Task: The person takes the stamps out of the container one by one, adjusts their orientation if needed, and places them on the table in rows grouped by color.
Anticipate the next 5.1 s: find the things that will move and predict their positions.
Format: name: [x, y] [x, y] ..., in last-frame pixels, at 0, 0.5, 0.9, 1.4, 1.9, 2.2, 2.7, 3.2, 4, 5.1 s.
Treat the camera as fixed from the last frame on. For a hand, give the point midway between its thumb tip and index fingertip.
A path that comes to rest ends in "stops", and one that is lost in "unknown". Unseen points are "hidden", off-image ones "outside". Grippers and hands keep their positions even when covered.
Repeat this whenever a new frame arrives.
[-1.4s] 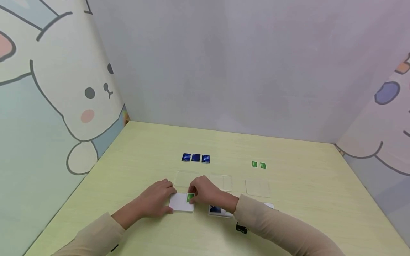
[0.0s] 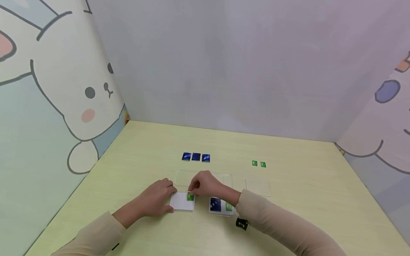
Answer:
small green stamp: [190, 196] [192, 195] [194, 195] [199, 194] [202, 188] [205, 187] [210, 184] [215, 182] [223, 180] [229, 175]
right hand: [189, 196] [191, 194] [194, 194] [198, 193] [202, 187] [205, 185] [210, 182] [216, 181] [224, 178] [231, 173]

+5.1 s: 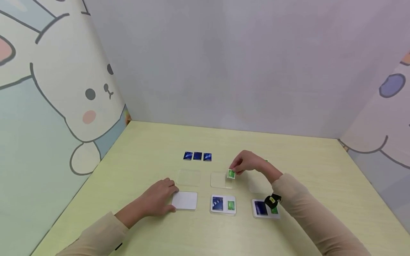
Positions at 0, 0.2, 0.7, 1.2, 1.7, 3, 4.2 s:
small green stamp: [231, 174] [232, 172] [235, 169] [239, 168] [242, 165] [248, 161] [249, 160]
right hand: [233, 172] [234, 170] [237, 167] [241, 166] [244, 164] [250, 159] [251, 160]

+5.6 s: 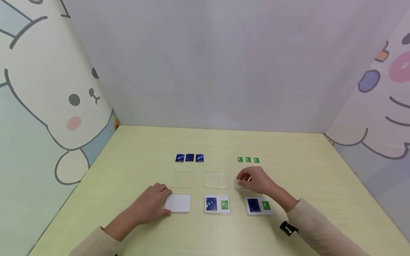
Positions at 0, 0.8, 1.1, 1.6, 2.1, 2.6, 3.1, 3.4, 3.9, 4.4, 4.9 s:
left hand: [169, 206] [174, 202] [178, 202] [188, 201] [195, 200] [202, 202] [208, 204] [211, 208] stops
right hand: [239, 184] [238, 193] [236, 197] [232, 200] [229, 204] [227, 206] [224, 208] stops

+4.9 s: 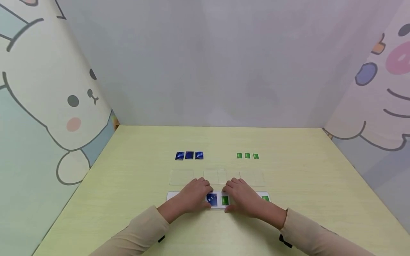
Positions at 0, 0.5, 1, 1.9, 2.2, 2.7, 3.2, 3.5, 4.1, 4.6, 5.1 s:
dark blue stamp with white marks: [211, 200] [212, 198] [212, 198] [211, 197] [211, 197] [211, 198] [208, 200] [207, 200] [203, 194] [199, 191] [195, 188]
left hand: [212, 203] [211, 201] [211, 201] [210, 199] [210, 199] [208, 197] [206, 198] [204, 199] [200, 193] [195, 190] [191, 185]

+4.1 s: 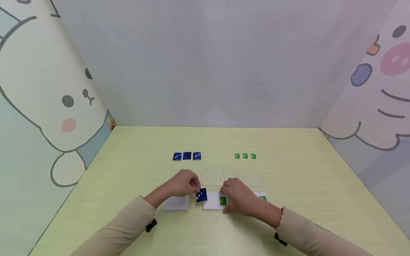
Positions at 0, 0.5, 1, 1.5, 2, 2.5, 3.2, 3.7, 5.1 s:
dark blue stamp with white marks: [201, 195] [197, 192] [193, 189] [190, 186] [186, 182] [180, 178] [173, 172] [172, 168] [167, 156]
left hand: [198, 194] [193, 191] [189, 186] [186, 184] [182, 180] [177, 176] [170, 168] [169, 165] [164, 154]

